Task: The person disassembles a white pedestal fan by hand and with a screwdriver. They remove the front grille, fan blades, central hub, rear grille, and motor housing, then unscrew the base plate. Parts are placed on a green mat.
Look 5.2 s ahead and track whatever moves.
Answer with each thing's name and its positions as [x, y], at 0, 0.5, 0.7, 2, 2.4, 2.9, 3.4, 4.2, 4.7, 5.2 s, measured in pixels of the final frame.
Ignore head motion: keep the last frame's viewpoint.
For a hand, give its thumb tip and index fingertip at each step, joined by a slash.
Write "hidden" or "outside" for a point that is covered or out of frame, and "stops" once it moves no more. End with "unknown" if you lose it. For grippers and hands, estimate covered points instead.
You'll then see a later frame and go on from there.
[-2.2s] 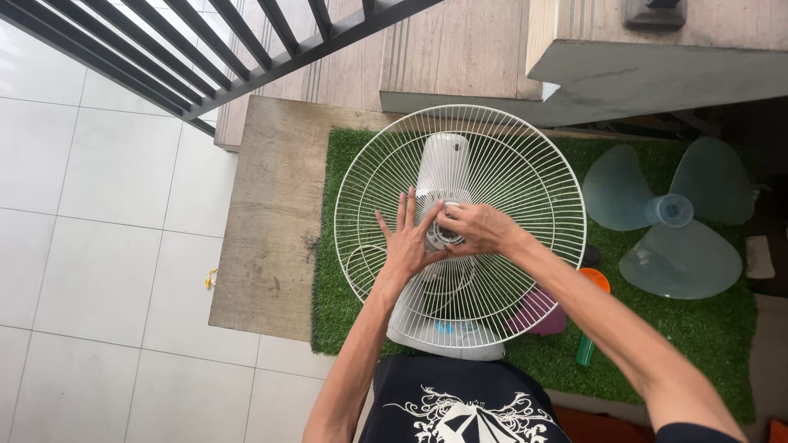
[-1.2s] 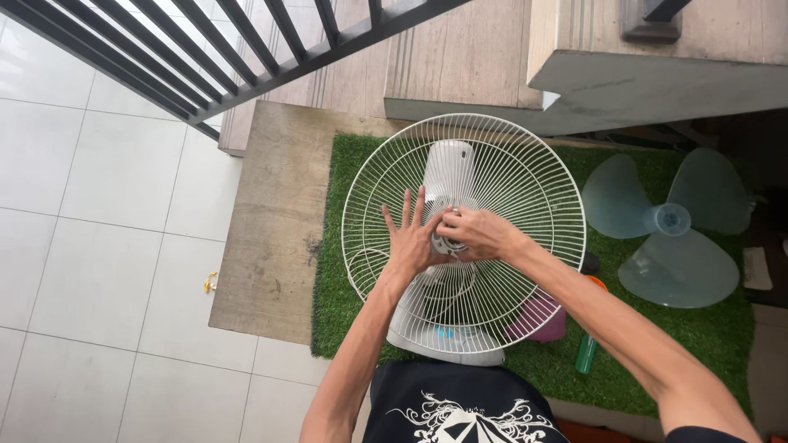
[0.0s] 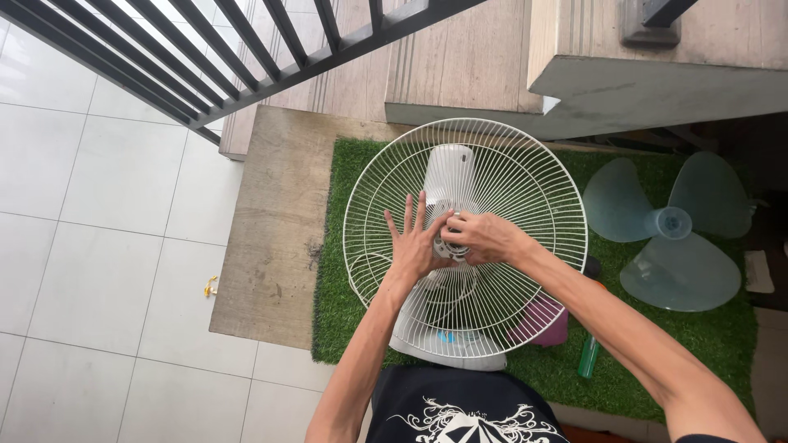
right hand: [466, 257]/[446, 228] [439, 245]/[463, 220] [439, 246]/[460, 221] [440, 243]/[458, 215] [467, 251]/[443, 231] [437, 243]/[454, 212] [462, 258]/[444, 228] [451, 263]/[449, 225] [445, 242]/[468, 215] [439, 243]/[460, 220]

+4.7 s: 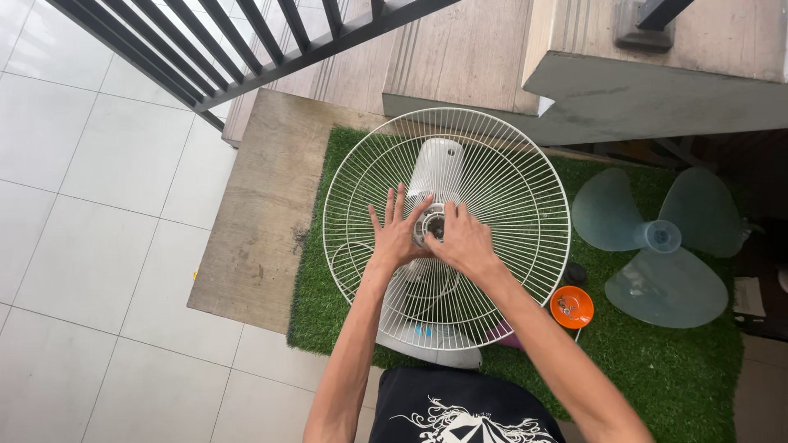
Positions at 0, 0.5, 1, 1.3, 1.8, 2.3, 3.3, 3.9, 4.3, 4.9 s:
right hand: [425, 235]/[450, 209] [420, 236]/[442, 214] [441, 247]/[420, 231] [427, 241]/[445, 203] [430, 252]/[430, 214] [427, 249]/[432, 211] [443, 239]/[417, 220] [422, 238]/[440, 210] [445, 245]/[421, 226] [429, 252]/[429, 214]

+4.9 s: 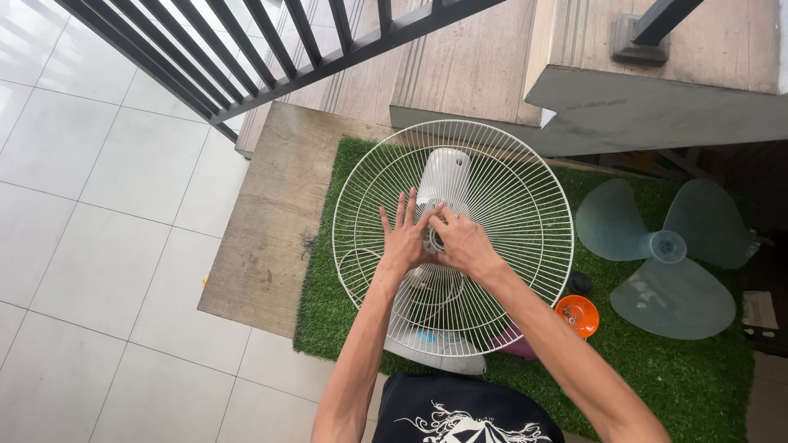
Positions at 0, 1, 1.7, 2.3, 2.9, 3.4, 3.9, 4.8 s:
white plastic lock ring: [437, 235] [439, 229] [439, 233] [446, 232] [452, 236] [454, 249] [475, 286] [610, 289]
left hand: [442, 267]/[442, 203] [444, 266]/[441, 202] [443, 271]/[440, 204] [445, 266]/[438, 207] [444, 264]/[434, 219] [443, 268]/[438, 229] [463, 289]/[461, 267] [598, 301]/[586, 286]
right hand: [435, 258]/[436, 220] [440, 257]/[425, 229] [446, 255]/[434, 220] [436, 256]/[451, 215] [447, 258]/[460, 217] [445, 272]/[465, 232] [477, 303]/[484, 272] [622, 295]/[613, 292]

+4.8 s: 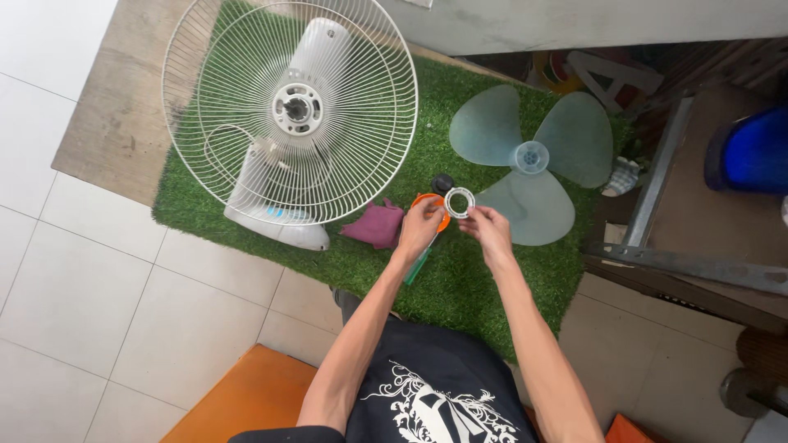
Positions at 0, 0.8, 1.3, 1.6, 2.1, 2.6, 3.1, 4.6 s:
left hand: [442, 210]/[438, 197] [452, 212]/[451, 199] [430, 209]/[430, 196] [423, 220]/[416, 202] [424, 224]/[417, 205] [389, 229]/[393, 218] [224, 186]/[203, 177] [293, 136]/[287, 109]
right hand: [472, 209]/[469, 208] [467, 202]/[471, 200] [487, 213]/[495, 205] [533, 237]/[552, 245] [529, 247]/[547, 245] [503, 257]/[520, 259] [369, 205]/[377, 199] [341, 211]/[369, 182]

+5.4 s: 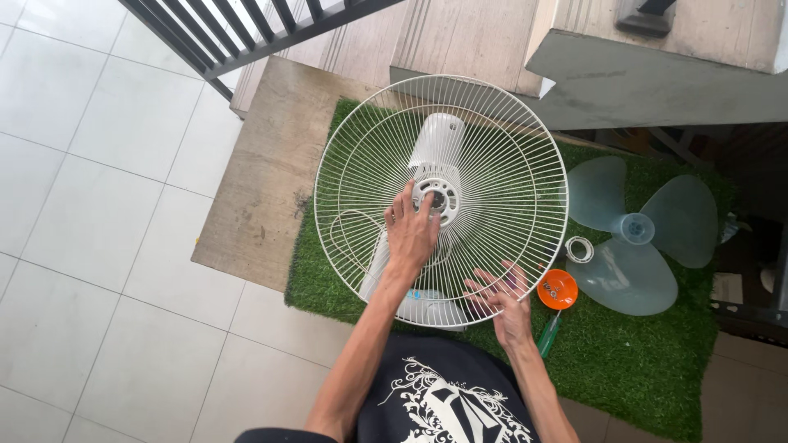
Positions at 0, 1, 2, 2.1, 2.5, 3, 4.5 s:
white wire fan grille: [437, 201] [375, 181] [332, 152] [318, 151] [308, 163] stops
white fan body with motor: [385, 258] [385, 258] [385, 258] [385, 258] [385, 258] [385, 258] [436, 257]
left hand: [437, 217]/[429, 196] [416, 292]/[413, 277] [320, 248]/[305, 229] [309, 246]/[295, 230] [305, 251]/[288, 237] [308, 248]/[297, 242] [440, 278]/[430, 259]
right hand: [490, 297]/[504, 258] [451, 258]/[460, 224] [402, 219]/[416, 193] [388, 214]/[402, 193] [373, 226]/[384, 212] [374, 238]/[380, 229] [467, 228]/[458, 220]

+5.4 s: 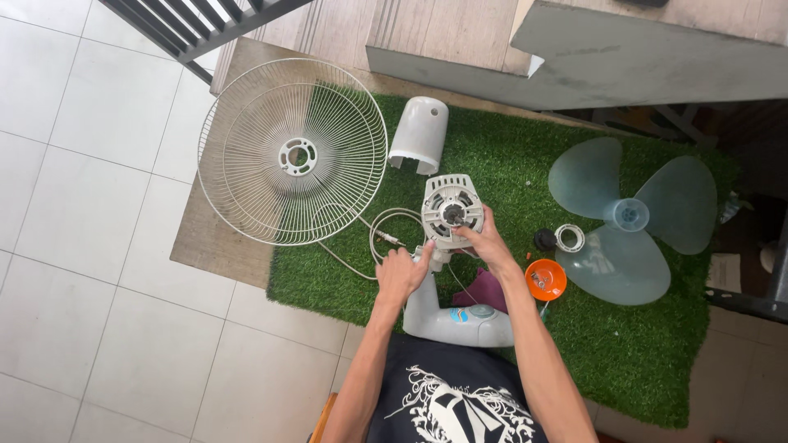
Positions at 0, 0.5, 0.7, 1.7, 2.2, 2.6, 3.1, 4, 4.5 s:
left hand: [430, 250]/[405, 256] [444, 221]/[431, 188] [446, 219]/[430, 188] [401, 158]/[403, 134] [402, 155]/[398, 140] [428, 211]/[413, 191] [438, 215]/[425, 202] [432, 211]/[431, 208] [432, 212]/[436, 203]
right hand: [454, 231]/[470, 204] [476, 181]/[483, 171] [432, 157]/[450, 152] [462, 131]/[441, 156] [440, 148]/[441, 151] [471, 184]/[475, 174] [447, 230]/[466, 201] [443, 226]/[461, 205] [455, 238]/[477, 205]

